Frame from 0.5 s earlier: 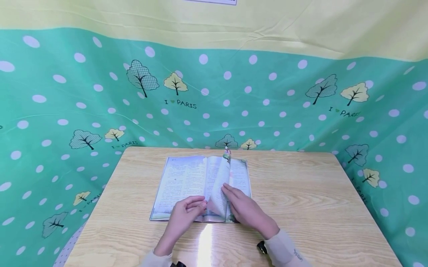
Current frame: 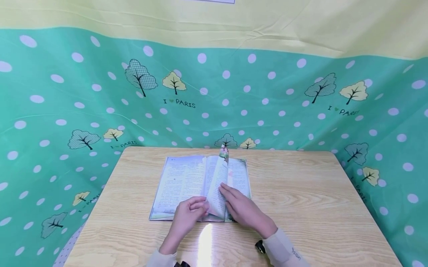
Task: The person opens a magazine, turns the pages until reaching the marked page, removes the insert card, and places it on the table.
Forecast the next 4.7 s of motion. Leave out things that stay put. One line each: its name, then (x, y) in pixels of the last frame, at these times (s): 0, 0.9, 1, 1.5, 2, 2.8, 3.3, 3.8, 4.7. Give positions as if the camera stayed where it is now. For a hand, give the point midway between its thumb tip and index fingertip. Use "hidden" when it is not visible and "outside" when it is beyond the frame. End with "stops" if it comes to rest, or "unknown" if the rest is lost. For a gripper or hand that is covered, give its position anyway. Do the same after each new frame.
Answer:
pink patterned insert card: (230, 178) (230, 178) (230, 178) (230, 178) (230, 178) (213, 186) (213, 186) (213, 185) (230, 185)
left hand: (204, 204) (164, 205) (159, 205) (140, 206) (141, 204) (162, 205) (168, 209) (173, 209) (176, 210)
right hand: (220, 197) (228, 186) (229, 184) (233, 182) (230, 183) (229, 187) (230, 190) (232, 186) (247, 183)

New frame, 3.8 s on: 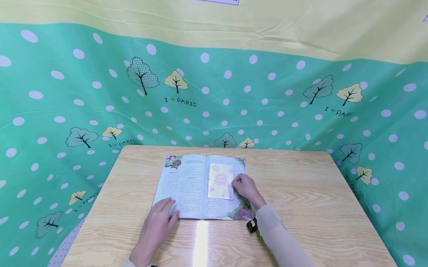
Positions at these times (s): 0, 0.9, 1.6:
pink patterned insert card: (221, 181) (237, 181) (272, 188)
right hand: (232, 184) (246, 182) (280, 187)

